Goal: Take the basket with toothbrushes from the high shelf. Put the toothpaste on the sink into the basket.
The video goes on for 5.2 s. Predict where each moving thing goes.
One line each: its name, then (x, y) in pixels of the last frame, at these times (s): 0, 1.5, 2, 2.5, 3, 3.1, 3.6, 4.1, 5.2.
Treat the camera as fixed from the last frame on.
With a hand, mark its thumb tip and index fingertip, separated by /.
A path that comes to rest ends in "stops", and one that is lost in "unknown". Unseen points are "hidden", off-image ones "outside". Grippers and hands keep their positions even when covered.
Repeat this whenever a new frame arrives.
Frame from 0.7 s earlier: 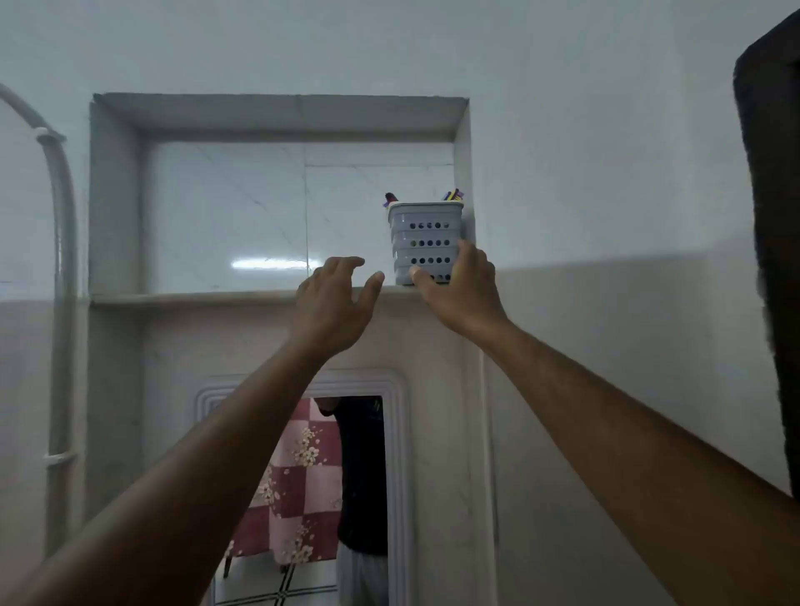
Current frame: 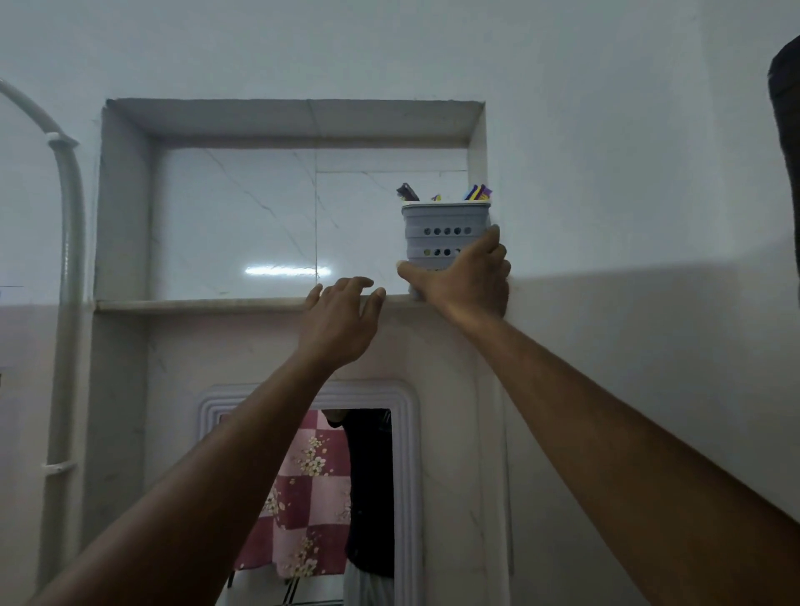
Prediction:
gray perforated toothbrush basket: (445, 244) outside outside outside outside outside outside outside outside
left hand: (379, 290)/(370, 283) outside outside outside outside outside outside outside outside
right hand: (398, 266)/(490, 231) outside outside outside outside outside outside outside outside

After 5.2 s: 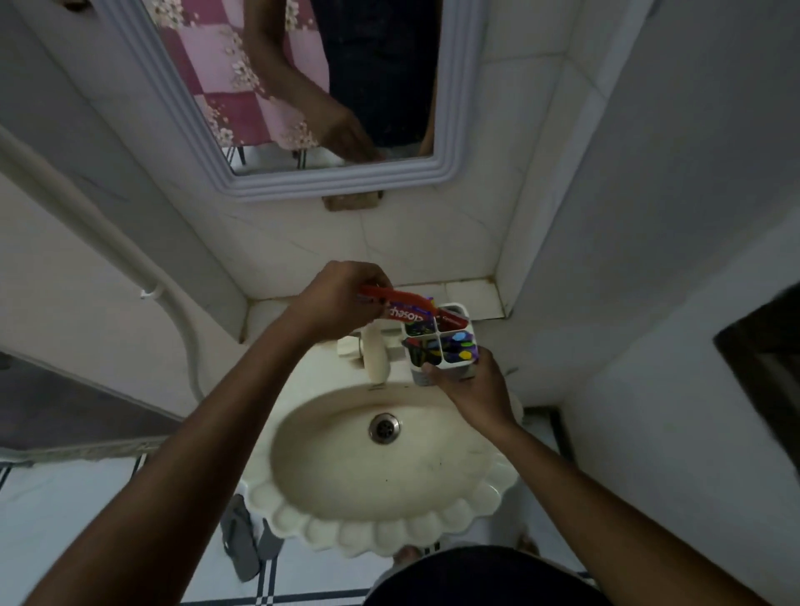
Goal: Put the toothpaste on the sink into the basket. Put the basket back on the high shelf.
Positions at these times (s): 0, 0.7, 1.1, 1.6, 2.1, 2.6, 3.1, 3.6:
gray perforated toothbrush basket: (440, 347) (434, 349) (439, 339) (532, 287) hidden hidden hidden hidden
red and purple toothpaste tube with white cap: (452, 319) (443, 323) (449, 310) (550, 220) hidden hidden hidden hidden
orange-red toothpaste tube with red cap: (399, 306) (419, 357) (420, 339) (514, 247) hidden hidden hidden hidden
left hand: (382, 308)/(387, 293) (406, 327)/(416, 323) (396, 316)/(398, 314) (456, 287)/(443, 267) unknown
right hand: (424, 366)/(454, 353) (404, 385)/(456, 343) (405, 357)/(469, 319) (500, 289)/(580, 233) unknown

